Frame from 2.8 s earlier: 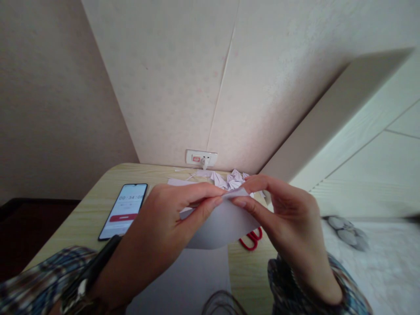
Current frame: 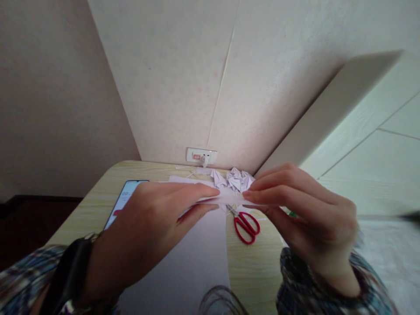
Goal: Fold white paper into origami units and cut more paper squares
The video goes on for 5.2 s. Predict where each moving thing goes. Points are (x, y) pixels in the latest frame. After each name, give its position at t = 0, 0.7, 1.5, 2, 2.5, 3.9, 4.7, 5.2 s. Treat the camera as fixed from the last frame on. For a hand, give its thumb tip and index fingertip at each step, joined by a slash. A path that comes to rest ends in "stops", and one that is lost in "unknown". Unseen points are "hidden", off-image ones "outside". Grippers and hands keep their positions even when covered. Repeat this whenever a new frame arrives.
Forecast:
folded white paper sheet: (226, 199) (203, 190) (217, 163) (220, 213) (214, 193) (202, 207) (209, 195) (216, 196)
left hand: (214, 199)/(217, 196) (198, 201)/(216, 204) (201, 192)/(204, 170) (177, 199)/(198, 202) (169, 163)/(154, 153) (217, 170)/(210, 171) (205, 172)/(201, 165) (193, 170)/(191, 130)
right hand: (250, 197)/(243, 208) (249, 187)/(233, 173) (220, 191)/(222, 182) (244, 186)/(247, 177) (251, 184)/(255, 190) (223, 175)/(215, 177) (224, 177)/(218, 184) (223, 176)/(222, 186)

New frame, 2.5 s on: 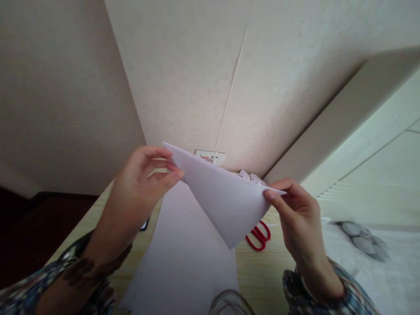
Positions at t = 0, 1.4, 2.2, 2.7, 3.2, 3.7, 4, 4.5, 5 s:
folded white paper sheet: (225, 197) (216, 211) (222, 200) (230, 201) (229, 195) (227, 201) (225, 196) (228, 200) (227, 201)
left hand: (180, 166)/(166, 156) (230, 174)/(222, 175) (218, 175)/(215, 168) (206, 173)/(206, 134) (217, 171)/(215, 186) (217, 173)/(210, 186) (210, 179)/(214, 187) (212, 181)/(212, 181) (212, 183)/(212, 189)
right hand: (264, 188)/(267, 195) (237, 179)/(229, 181) (238, 181)/(232, 188) (238, 181)/(235, 191) (238, 177)/(235, 187) (235, 179)/(229, 190) (238, 182)/(230, 190) (240, 185)/(233, 199) (240, 184)/(234, 196)

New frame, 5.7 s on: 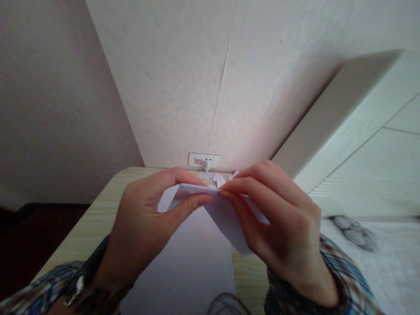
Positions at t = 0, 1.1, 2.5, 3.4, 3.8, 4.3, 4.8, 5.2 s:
folded white paper sheet: (223, 210) (221, 209) (213, 214) (218, 214) (219, 219) (215, 222) (215, 221) (213, 219)
left hand: (208, 192)/(208, 195) (209, 192)/(208, 194) (199, 190)/(202, 199) (167, 182)/(172, 187) (165, 180)/(169, 188) (194, 194)/(199, 206) (192, 190)/(193, 205) (192, 194)/(196, 203)
right hand: (229, 187)/(221, 200) (226, 195)/(216, 206) (216, 198)/(210, 206) (228, 195)/(223, 205) (235, 191)/(222, 205) (216, 197)/(213, 205) (225, 200)/(219, 205) (231, 201)/(225, 214)

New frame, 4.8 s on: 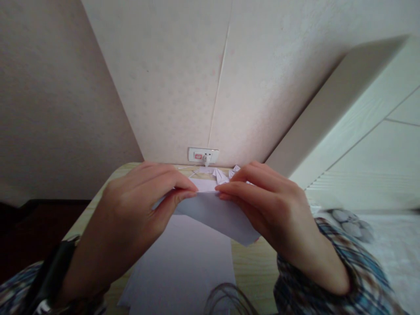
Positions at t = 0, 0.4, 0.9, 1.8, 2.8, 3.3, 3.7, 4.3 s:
folded white paper sheet: (213, 211) (211, 209) (210, 213) (211, 211) (232, 198) (235, 196) (230, 198) (202, 217)
left hand: (190, 181)/(191, 196) (189, 185)/(194, 194) (193, 187)/(197, 200) (192, 184)/(194, 196) (204, 183)/(217, 183) (205, 186)/(219, 179) (198, 185)/(217, 181) (210, 198)/(218, 175)
right hand: (223, 191)/(217, 196) (229, 192)/(223, 205) (216, 193)/(212, 197) (224, 192)/(220, 188) (254, 172)/(252, 183) (253, 171)/(250, 181) (249, 173)/(246, 182) (221, 189)/(221, 198)

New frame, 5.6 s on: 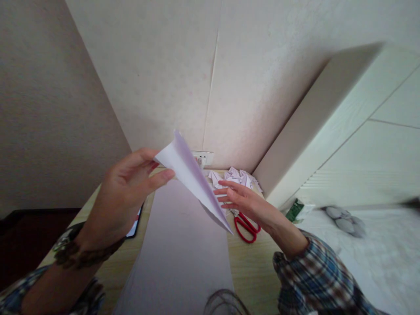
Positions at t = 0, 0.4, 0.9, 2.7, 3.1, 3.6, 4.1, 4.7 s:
folded white paper sheet: (192, 173) (207, 146) (179, 227) (188, 206) (189, 200) stops
left hand: (178, 169)/(171, 166) (173, 183)/(168, 163) (176, 229)/(181, 222) unknown
right hand: (222, 188)/(216, 182) (223, 180)/(219, 174) (204, 230)/(201, 224) (205, 210)/(207, 200) (203, 223)/(200, 222) (199, 233)/(198, 230) (202, 232)/(193, 223) (219, 237)/(204, 224)

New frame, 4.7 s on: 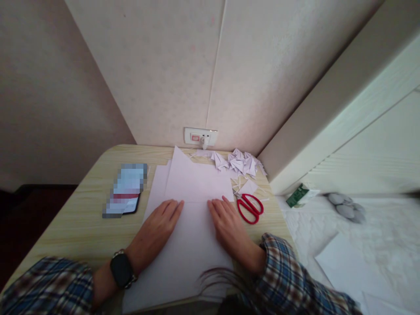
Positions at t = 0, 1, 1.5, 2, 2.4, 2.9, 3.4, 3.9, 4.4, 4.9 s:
folded white paper sheet: (192, 181) (193, 182) (193, 182) (193, 182) (193, 183) (193, 183) (187, 173) (184, 110) (184, 96) (185, 106)
left hand: (169, 215)/(182, 204) (165, 215)/(180, 205) (165, 215)/(182, 204) (175, 218)/(184, 207) (169, 213)/(187, 202) (167, 213)/(187, 203) (160, 200)/(175, 182) (166, 130)/(169, 124) (153, 106)/(124, 63) (119, 92)/(124, 99)
right hand: (220, 217)/(205, 203) (229, 211)/(214, 204) (232, 212)/(217, 204) (216, 212)/(195, 201) (207, 214)/(192, 203) (230, 207)/(217, 200) (217, 187)/(218, 181) (244, 138)/(249, 141) (247, 106)/(254, 108) (256, 125)/(254, 118)

